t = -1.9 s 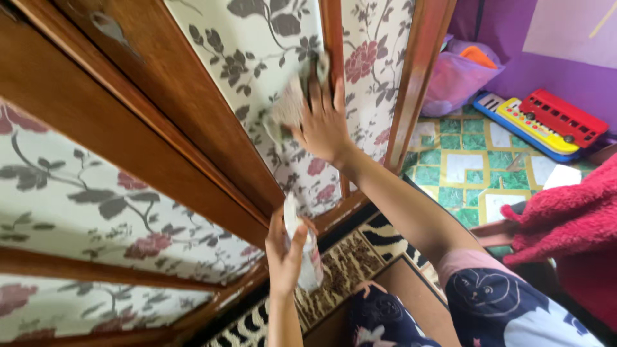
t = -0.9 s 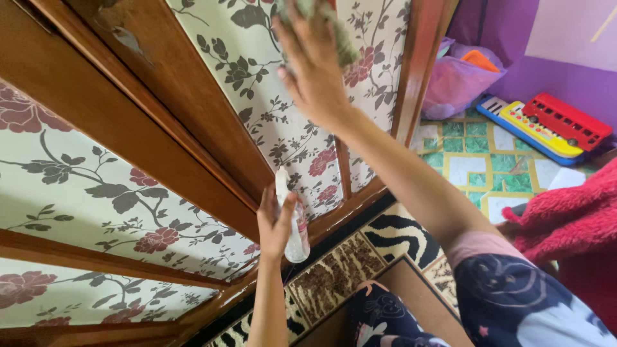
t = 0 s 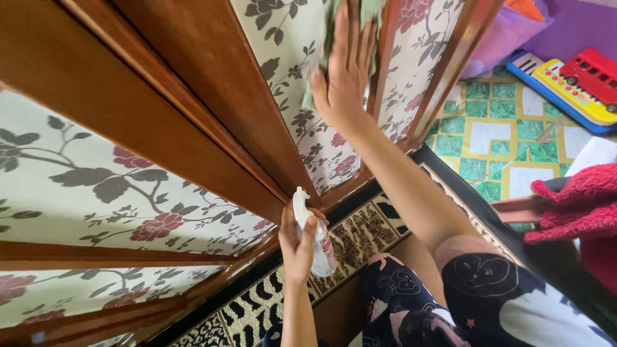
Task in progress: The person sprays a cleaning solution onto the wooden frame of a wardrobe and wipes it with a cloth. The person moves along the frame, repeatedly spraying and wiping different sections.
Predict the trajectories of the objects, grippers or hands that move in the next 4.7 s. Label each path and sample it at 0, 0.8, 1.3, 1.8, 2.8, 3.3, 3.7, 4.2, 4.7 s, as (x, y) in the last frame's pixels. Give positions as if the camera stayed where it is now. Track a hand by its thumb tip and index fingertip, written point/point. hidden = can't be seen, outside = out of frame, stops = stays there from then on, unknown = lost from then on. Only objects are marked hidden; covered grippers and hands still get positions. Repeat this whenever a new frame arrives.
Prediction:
clear spray bottle with white nozzle: (317, 238) (316, 253) (313, 256) (314, 259) (324, 255) (335, 250) stops
pale green cleaning cloth: (342, 34) (329, 192) (337, 184) (315, 216) (368, 181) (352, 191) (390, 158) (384, 170) (358, 189)
left hand: (314, 217)/(306, 197) (310, 235)/(302, 215) (308, 241)/(299, 221) (309, 241)/(302, 224) (325, 241)/(316, 227) (335, 240)/(322, 222) stops
right hand: (318, 70)/(344, 23) (325, 187)/(341, 177) (330, 187)/(338, 180) (323, 203)/(323, 197) (375, 176)/(378, 170) (349, 193)/(362, 180) (376, 168)/(389, 149) (385, 169)/(392, 162) (350, 196)/(349, 188)

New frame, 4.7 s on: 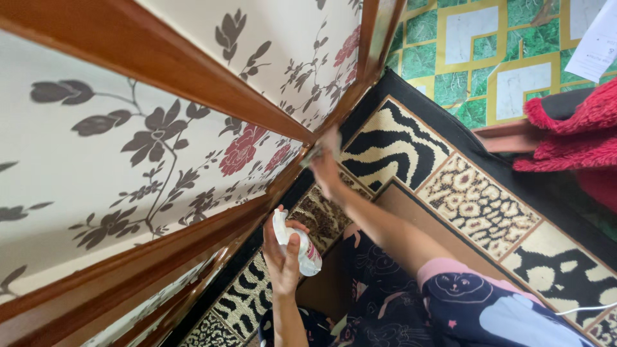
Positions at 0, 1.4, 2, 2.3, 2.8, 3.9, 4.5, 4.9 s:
clear spray bottle with white nozzle: (302, 246) (328, 90) (320, 128) (304, 159) (310, 167) (306, 189) (303, 205) (303, 216)
pale green cleaning cloth: (324, 146) (357, 135) (386, 135) outside (354, 78) (356, 39) (338, 122) (357, 100)
left hand: (294, 234)/(280, 208) (345, 54)/(324, 48) (331, 96)/(311, 78) (311, 130)/(290, 111) (317, 144)/(298, 120) (303, 172)/(289, 146) (300, 189)/(290, 163) (300, 201)/(289, 173)
right hand: (316, 157)/(313, 148) (363, 141)/(361, 124) (384, 139)/(391, 120) outside (341, 87)/(340, 66) (311, 103)/(340, 55) (336, 118)/(345, 111) (363, 88)/(347, 91)

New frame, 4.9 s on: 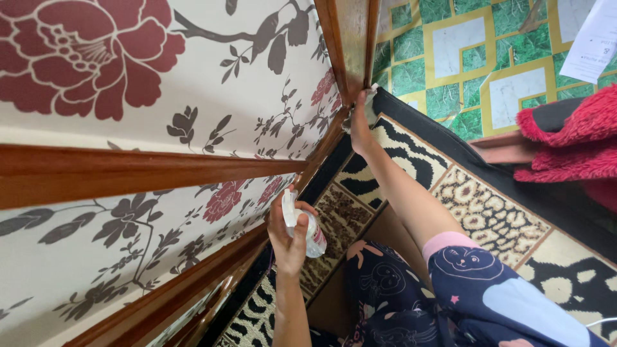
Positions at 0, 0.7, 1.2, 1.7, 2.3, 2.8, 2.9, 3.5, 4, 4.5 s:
clear spray bottle with white nozzle: (307, 228) (297, 247) (281, 262) (261, 282) (251, 306) (235, 327) (236, 330) (228, 330) (228, 345) outside
pale green cleaning cloth: (359, 108) (299, 158) (293, 168) (176, 105) (235, 114) (113, 62) (198, 116) (176, 100) (240, 189) (179, 188)
left hand: (303, 215)/(292, 187) (291, 240)/(280, 209) (274, 255)/(265, 219) (249, 271)/(240, 233) (236, 291)/(228, 252) (217, 323)/(209, 280) (217, 325)/(208, 283) (212, 329)/(203, 288) (211, 340)/(199, 302) (210, 344)/(200, 311)
right hand: (364, 97)/(349, 99) (299, 154)/(301, 138) (291, 166)/(300, 157) (189, 111)/(184, 102) (229, 121)/(218, 119) (125, 145)/(74, 111) (191, 170)/(158, 148) (191, 175)/(162, 139) (240, 241)/(225, 219) (202, 234)/(164, 234)

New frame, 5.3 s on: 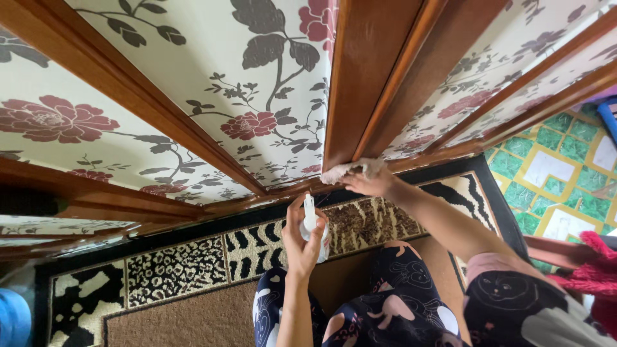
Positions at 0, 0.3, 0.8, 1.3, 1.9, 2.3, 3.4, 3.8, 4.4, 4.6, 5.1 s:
clear spray bottle with white nozzle: (317, 229) (310, 229) (298, 240) (270, 246) (249, 264) (263, 260) (301, 262) (328, 252) (340, 247) (340, 232) (338, 219)
pale green cleaning cloth: (351, 171) (354, 149) (339, 148) (323, 186) (279, 199) (286, 166) (348, 95) outside (378, 132) (371, 141) (370, 142)
left hand: (323, 218)/(306, 195) (317, 217)/(301, 193) (305, 229)/(287, 205) (280, 242)/(261, 220) (255, 256)/(239, 237) (267, 248)/(251, 226) (309, 247)/(289, 215) (338, 235)/(322, 203) (350, 232)/(337, 205) (350, 208)/(339, 181) (347, 189)/(338, 174)
right hand: (347, 192)/(341, 176) (348, 166)/(344, 146) (335, 134)/(326, 131) (295, 185)/(293, 190) (279, 184)/(272, 195) (288, 133)/(267, 151) (359, 127)/(323, 107) (386, 30)/outside (351, 153)/(358, 128) (350, 160)/(352, 135) (343, 164)/(349, 132)

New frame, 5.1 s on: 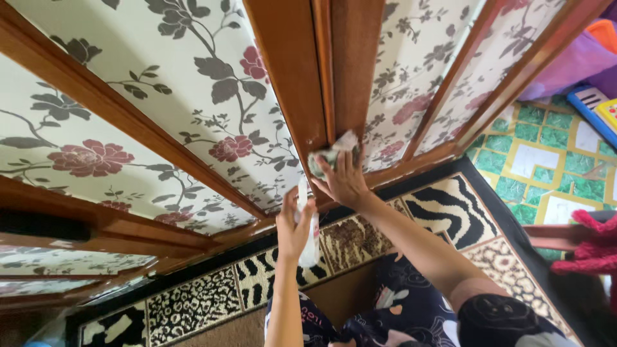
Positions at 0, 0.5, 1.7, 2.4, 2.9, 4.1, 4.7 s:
clear spray bottle with white nozzle: (308, 226) (295, 230) (289, 239) (297, 237) (293, 226) (295, 214) (309, 193)
pale green cleaning cloth: (334, 155) (313, 121) (318, 145) (286, 1) (307, 68) outside (333, 103)
left hand: (311, 197)/(303, 186) (295, 208)/(289, 195) (288, 217)/(280, 203) (295, 215)/(286, 198) (300, 206)/(285, 184) (301, 196)/(287, 168) (314, 172)/(304, 148)
right hand: (313, 178)/(315, 150) (287, 158)/(284, 131) (317, 170)/(304, 149) (269, 26)/outside (288, 106)/(287, 62) (294, 20)/outside (309, 127)/(325, 95)

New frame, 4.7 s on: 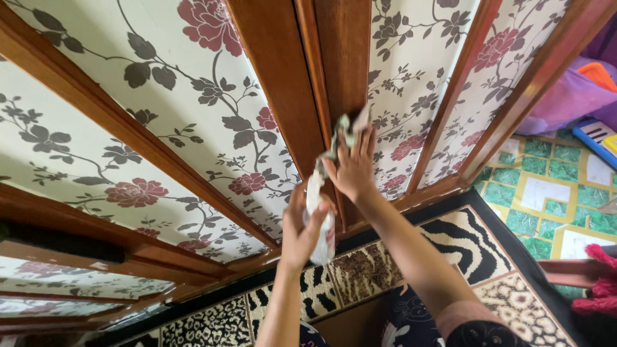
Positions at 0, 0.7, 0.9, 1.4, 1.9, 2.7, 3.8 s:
clear spray bottle with white nozzle: (321, 220) (329, 243) (321, 246) (320, 233) (320, 234) (307, 233) (275, 262)
pale green cleaning cloth: (347, 136) (348, 173) (352, 103) (351, 148) (341, 86) (344, 182) (310, 163)
left hand: (326, 200)/(318, 178) (337, 215)/(332, 203) (325, 221)/(322, 206) (324, 212)/(318, 198) (325, 214)/(318, 197) (309, 218)/(303, 201) (276, 242)/(272, 224)
right hand: (324, 157)/(340, 129) (329, 191)/(345, 163) (326, 124)/(347, 91) (328, 165)/(347, 137) (314, 107)/(353, 70) (324, 198)/(334, 175) (313, 182)/(287, 177)

